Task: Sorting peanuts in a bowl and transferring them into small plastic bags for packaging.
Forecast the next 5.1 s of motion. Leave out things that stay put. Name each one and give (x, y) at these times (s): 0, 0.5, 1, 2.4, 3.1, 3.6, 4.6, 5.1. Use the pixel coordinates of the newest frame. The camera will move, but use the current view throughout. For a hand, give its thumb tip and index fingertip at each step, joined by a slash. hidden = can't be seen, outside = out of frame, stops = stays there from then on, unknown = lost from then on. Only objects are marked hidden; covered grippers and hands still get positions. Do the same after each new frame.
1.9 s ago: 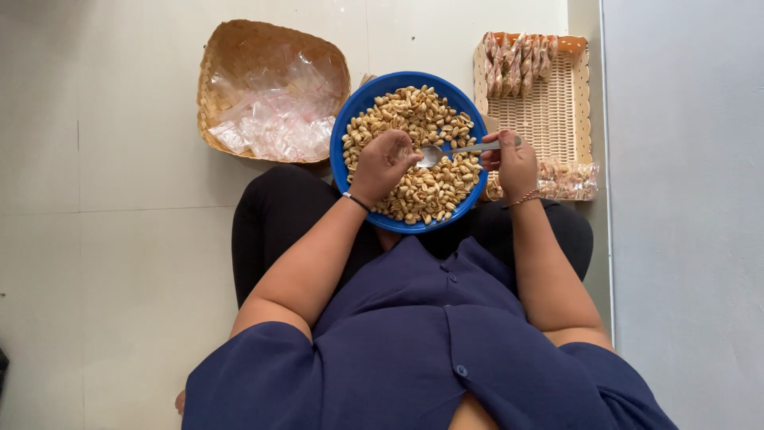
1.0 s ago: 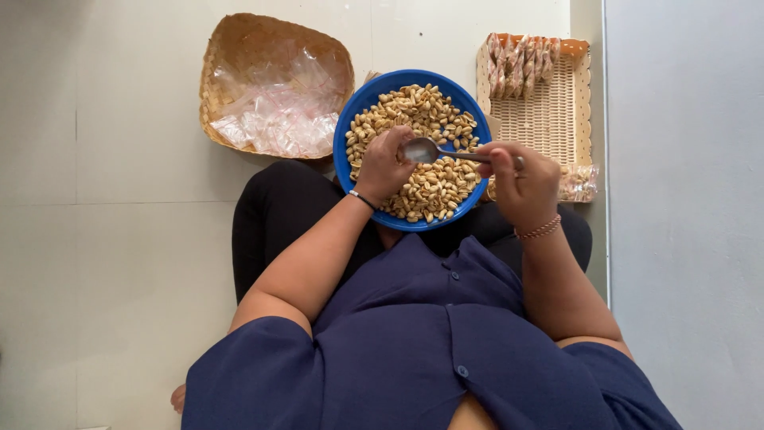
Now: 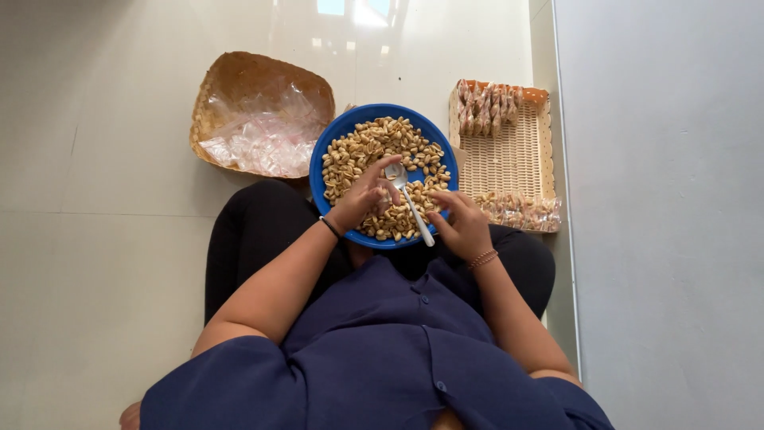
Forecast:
small clear plastic bag: (386, 195) (404, 193) (406, 188) (410, 192) (409, 198) (379, 183) (377, 164) (394, 166)
left hand: (379, 190)/(398, 155) (404, 206)/(404, 186) (410, 194)/(409, 184) (407, 194)/(412, 195) (406, 200)/(411, 198) (388, 177)/(391, 178) (383, 162)/(384, 161) (390, 182)/(387, 162)
right hand: (427, 215)/(430, 194) (417, 187)/(420, 188) (415, 194)/(416, 185) (415, 197)/(416, 199) (410, 201)/(414, 201) (426, 170)/(423, 166) (426, 211)/(428, 204) (591, 392)/(582, 401)

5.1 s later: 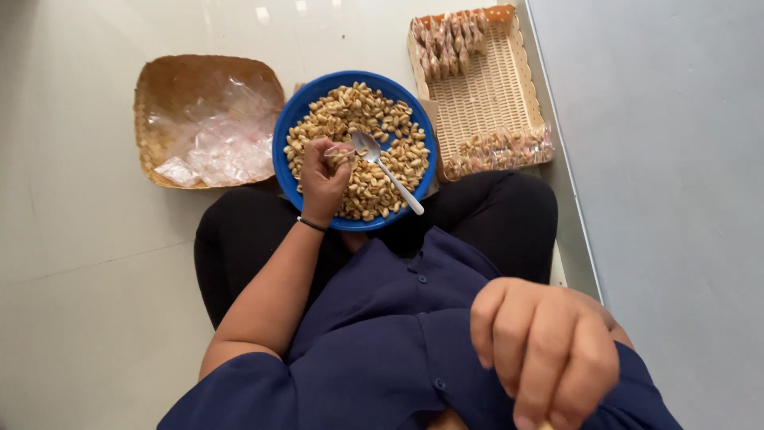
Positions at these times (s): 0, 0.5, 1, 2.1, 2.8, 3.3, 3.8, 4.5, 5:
small clear plastic bag: (338, 156) (383, 173) (391, 174) (455, 175) (431, 183) stops
small clear plastic bag: hidden hidden hidden hidden (205, 144) (191, 142) (184, 125) (349, 168) (347, 178)
left hand: (347, 168)/(336, 147) (388, 191)/(374, 152) (396, 200)/(371, 142) (262, 132)/(253, 119) (213, 147)/(207, 136) (183, 140)/(182, 141) (166, 138)/(162, 135) (352, 173)/(345, 175) (349, 182)/(345, 186)
right hand: (567, 412)/(560, 420) (388, 194)/(393, 163) (395, 182)/(397, 176) (455, 147)/(458, 152) (455, 135)/(457, 132) (456, 137)/(456, 135) (461, 125)/(463, 123) (344, 185)/(350, 176) (353, 184)/(346, 184)

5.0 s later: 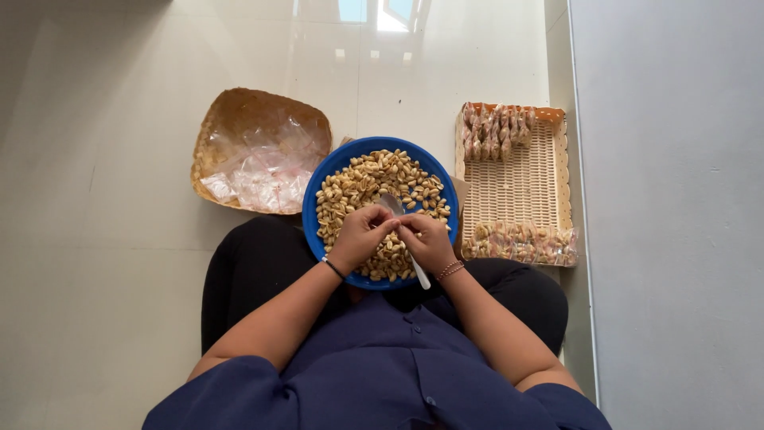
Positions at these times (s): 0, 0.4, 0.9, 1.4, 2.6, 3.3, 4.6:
metal spoon: (405, 239) (405, 239) (405, 239) (405, 239) (405, 239) (385, 227) (429, 193)
small clear plastic bag: (396, 219) (397, 214) (397, 222) (395, 218) (394, 221) (354, 194) (374, 195)
left hand: (397, 223)/(392, 226) (396, 229)/(391, 231) (395, 238)/(406, 213) (395, 224)/(398, 206) (400, 228)/(398, 214) (373, 190)/(361, 189) (389, 195)/(376, 194)
right hand: (400, 225)/(394, 224) (405, 224)/(400, 219) (404, 220)/(397, 226) (401, 220)/(395, 219) (404, 228)/(396, 220) (428, 271)/(428, 246) (492, 182)/(475, 184)

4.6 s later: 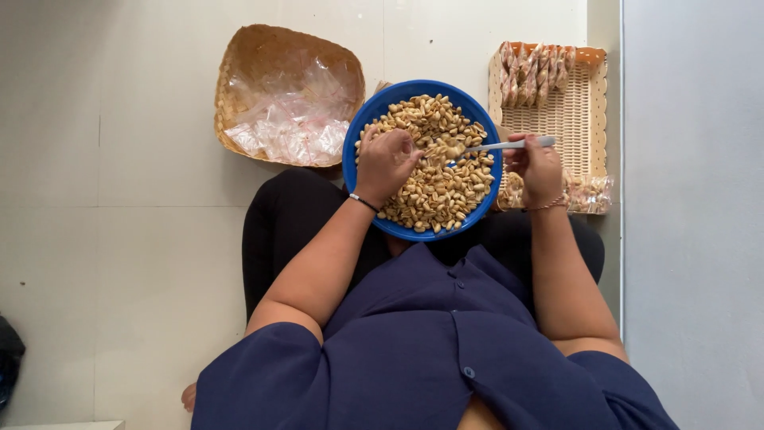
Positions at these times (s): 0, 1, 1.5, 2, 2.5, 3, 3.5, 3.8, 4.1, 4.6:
metal spoon: (487, 147) (484, 145) (515, 120) (471, 148) (501, 139) (482, 147) (461, 162) (459, 163) (469, 164) (490, 142)
small clear plastic bag: (406, 150) (421, 155) (405, 153) (410, 154) (417, 153) (420, 152) (415, 158) stops
left hand: (421, 151)/(408, 149) (435, 165)/(423, 151) (430, 149)/(417, 144) (433, 154)/(415, 152) (431, 163)/(415, 151) (431, 163)/(419, 149) (434, 162)/(422, 150) (430, 158)/(422, 147) (433, 157)/(422, 144) (429, 153)/(413, 149)
right hand: (534, 134)/(514, 137) (512, 135)/(496, 138) (556, 111)/(534, 115) (504, 134)/(486, 139) (550, 121)/(527, 127) (511, 143)/(493, 147) (483, 166)/(470, 164) (483, 173)/(472, 167) (491, 174)/(479, 165) (523, 130)/(506, 135)

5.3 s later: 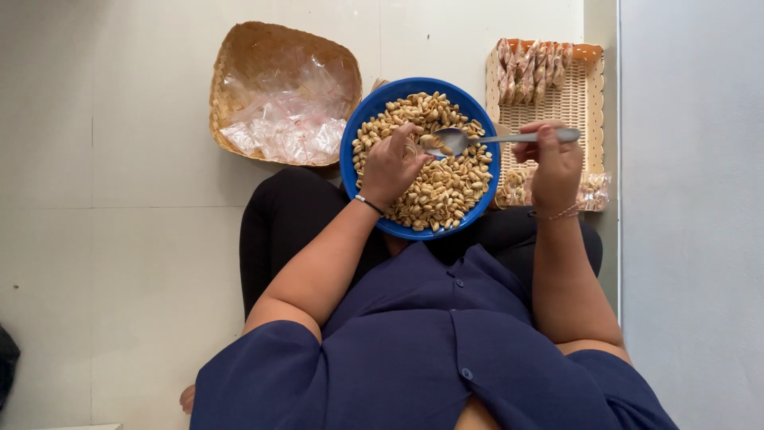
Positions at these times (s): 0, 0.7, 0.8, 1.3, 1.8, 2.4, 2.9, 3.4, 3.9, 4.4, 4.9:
metal spoon: (501, 139) (511, 138) (499, 150) (472, 165) (455, 161) stops
small clear plastic bag: (412, 148) (412, 148) (409, 141) (415, 147) (421, 153) (424, 159) (426, 164) (429, 162) (432, 161) stops
left hand: (426, 156)/(415, 130) (415, 157)/(420, 122) (414, 149)/(418, 118) (422, 149)/(423, 139) (427, 163)/(426, 144) (428, 162)/(419, 142) (427, 165)/(425, 155) (431, 166)/(429, 158) (433, 165)/(430, 153) (431, 172)/(428, 159) (432, 181)/(425, 150)
right hand: (549, 124)/(525, 129) (553, 135)/(533, 137) (535, 148)/(522, 146) (488, 193)/(488, 177) (443, 171)/(444, 151) (432, 164)/(434, 161) (432, 168)/(434, 161) (439, 156)/(436, 156) (447, 148)/(439, 152) (439, 166)/(447, 145) (424, 178)/(431, 162)

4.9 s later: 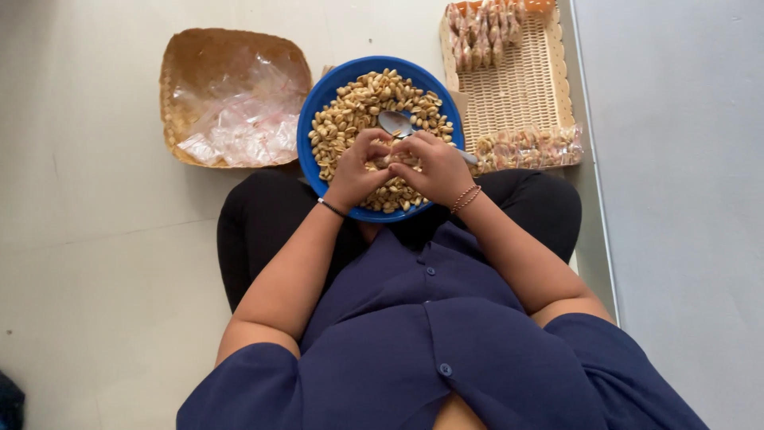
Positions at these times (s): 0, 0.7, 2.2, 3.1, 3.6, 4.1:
small clear plastic bag: (393, 158) (484, 153) (456, 175) stops
left hand: (400, 170)/(388, 139) (359, 128)/(357, 117) (225, 118)/(223, 110) (173, 120)/(172, 122) (189, 128)/(189, 130) (204, 129)/(202, 139)
right hand: (390, 169)/(394, 152) (489, 136)/(497, 131) (481, 130)/(478, 125) stops

